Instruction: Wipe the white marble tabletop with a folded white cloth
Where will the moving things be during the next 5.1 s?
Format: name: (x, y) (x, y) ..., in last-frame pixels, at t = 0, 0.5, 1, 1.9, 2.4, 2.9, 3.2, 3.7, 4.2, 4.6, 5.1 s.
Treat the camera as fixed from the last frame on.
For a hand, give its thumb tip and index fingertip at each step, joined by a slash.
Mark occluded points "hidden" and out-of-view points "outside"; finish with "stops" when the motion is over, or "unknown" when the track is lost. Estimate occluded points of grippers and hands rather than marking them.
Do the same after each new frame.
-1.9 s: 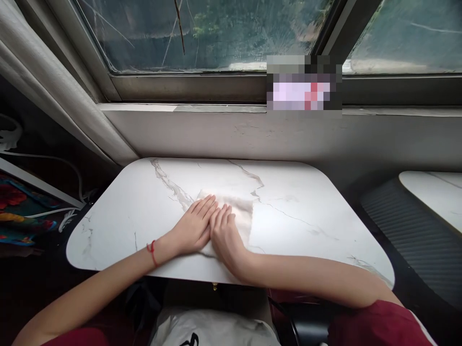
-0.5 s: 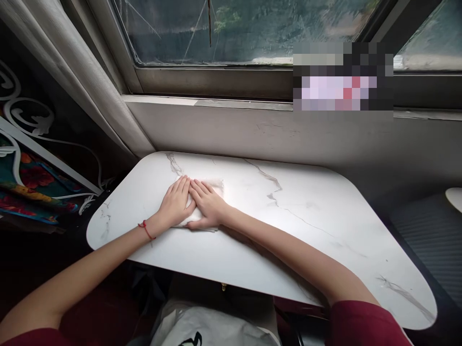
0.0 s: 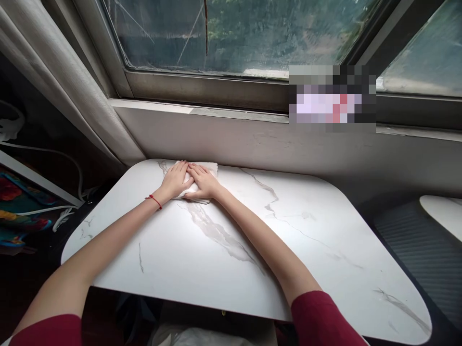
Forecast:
folded white cloth: (193, 181) (189, 175) (189, 178) (125, 249) (115, 249) (130, 207) (151, 184) (158, 175) (160, 173) (159, 173) (158, 179)
left hand: (191, 177)/(189, 164) (188, 170)/(187, 160) (185, 173)/(184, 163) (116, 249)/(112, 223) (104, 259)/(99, 232) (126, 204)/(124, 189) (146, 182)/(144, 170) (151, 172)/(151, 162) (154, 169)/(153, 158) (153, 168)/(153, 159) (151, 176)/(153, 165)
right hand: (184, 197)/(186, 170) (182, 188)/(184, 165) (180, 192)/(182, 167) (112, 294)/(110, 238) (104, 302)/(98, 240) (120, 231)/(122, 195) (139, 201)/(143, 175) (148, 189)/(150, 166) (151, 185)/(152, 163) (151, 184)/(151, 163) (148, 194)/(151, 170)

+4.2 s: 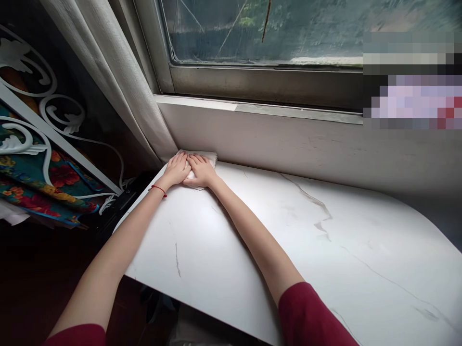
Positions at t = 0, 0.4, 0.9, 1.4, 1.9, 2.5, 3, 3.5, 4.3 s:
folded white cloth: (193, 169) (192, 169) (191, 175) (178, 230) (191, 236) (235, 182) (243, 178) (241, 184) (227, 250)
left hand: (187, 165)/(187, 154) (187, 164)/(186, 154) (186, 172)/(186, 161) (169, 232)/(171, 207) (181, 239)/(180, 213) (230, 179)/(229, 166) (232, 167)/(237, 161) (234, 170)/(233, 171) (218, 218)/(216, 227)
right hand: (184, 181)/(186, 159) (184, 180)/(186, 159) (181, 191)/(186, 166) (163, 267)/(167, 216) (176, 281)/(178, 224) (224, 199)/(227, 172) (229, 190)/(234, 168) (237, 188)/(234, 176) (229, 263)/(218, 235)

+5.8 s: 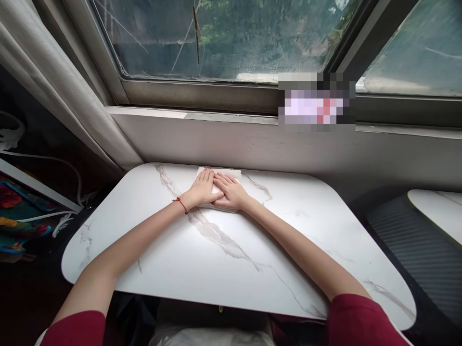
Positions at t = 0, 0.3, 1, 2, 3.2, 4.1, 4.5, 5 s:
folded white cloth: (217, 188) (223, 183) (226, 181) (242, 256) (263, 195) (271, 183) (274, 194) (313, 255)
left hand: (223, 193)/(215, 172) (226, 186)/(219, 169) (226, 182)/(222, 168) (250, 270)/(248, 236) (267, 200)/(260, 181) (274, 182)/(265, 171) (281, 195)/(269, 180) (321, 255)/(305, 233)
right hand: (212, 202)/(210, 180) (217, 195)/(215, 175) (219, 192)/(217, 173) (244, 288)/(231, 242) (260, 209)/(255, 187) (268, 192)/(263, 174) (277, 204)/(267, 186) (327, 259)/(308, 239)

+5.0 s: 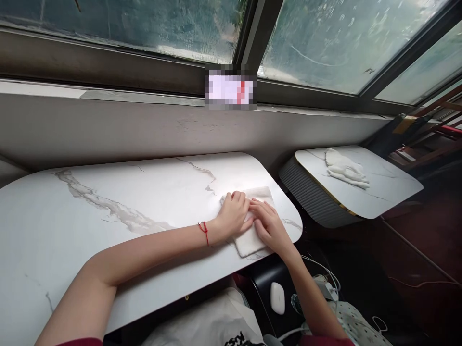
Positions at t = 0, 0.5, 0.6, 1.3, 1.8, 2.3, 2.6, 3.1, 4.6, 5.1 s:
folded white cloth: (250, 219) (271, 226) (273, 221) (251, 178) (236, 163) (236, 167) (236, 175) (253, 222) (214, 171) (220, 197)
left hand: (254, 216)/(243, 204) (270, 226)/(267, 207) (271, 219)/(269, 201) (253, 176)/(248, 165) (237, 161)/(232, 153) (236, 166)/(230, 156) (236, 174)/(231, 164) (255, 225)/(250, 206) (212, 172)/(208, 160) (218, 198)/(213, 182)
right hand: (258, 218)/(245, 208) (272, 226)/(271, 210) (274, 220)/(274, 204) (255, 176)/(251, 166) (240, 161)/(235, 153) (239, 165)/(235, 156) (240, 173)/(235, 163) (258, 225)/(253, 206) (217, 171)/(215, 160) (222, 196)/(219, 182)

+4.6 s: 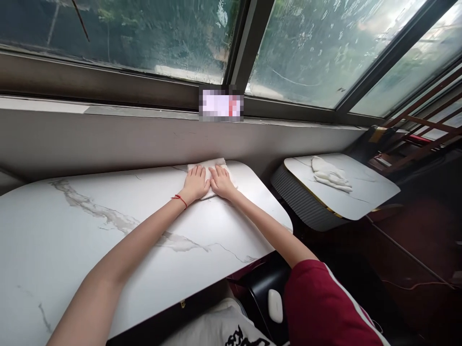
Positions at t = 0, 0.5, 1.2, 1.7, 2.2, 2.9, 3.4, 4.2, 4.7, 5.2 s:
folded white cloth: (209, 179) (215, 204) (237, 245) (226, 226) (207, 201) (180, 179) (179, 179) (183, 250) (172, 262) (147, 225)
left hand: (207, 180)/(204, 169) (213, 205)/(208, 190) (233, 252)/(232, 227) (226, 229)/(222, 209) (207, 202)/(203, 187) (174, 178)/(174, 169) (175, 177)/(173, 166) (179, 251)/(178, 224) (166, 270)/(165, 238) (142, 227)/(139, 207)
right hand: (212, 179)/(210, 169) (217, 202)/(214, 189) (239, 250)/(233, 227) (230, 227)/(225, 208) (210, 200)/(208, 187) (177, 178)/(179, 167) (178, 178)/(179, 167) (183, 258)/(180, 228) (170, 281)/(160, 245) (146, 234)/(140, 211)

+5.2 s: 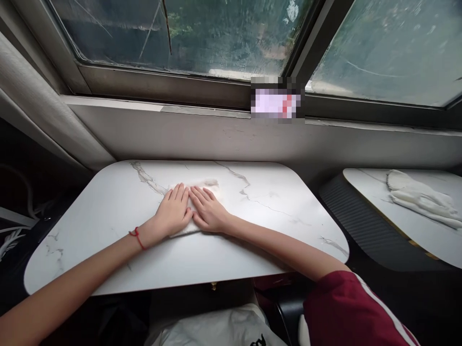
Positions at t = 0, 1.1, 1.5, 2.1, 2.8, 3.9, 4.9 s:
folded white cloth: (192, 206) (181, 172) (181, 174) (162, 234) (132, 240) (139, 176) (96, 211)
left hand: (188, 207)/(187, 190) (176, 170)/(176, 162) (174, 175)/(174, 164) (149, 237)/(153, 213) (119, 244)/(122, 219) (131, 177)/(129, 166) (89, 213)/(88, 196)
right hand: (192, 213)/(189, 192) (180, 174)/(176, 163) (179, 178)/(176, 167) (152, 247)/(151, 219) (120, 255)/(119, 225) (136, 179)/(131, 169) (94, 216)/(88, 199)

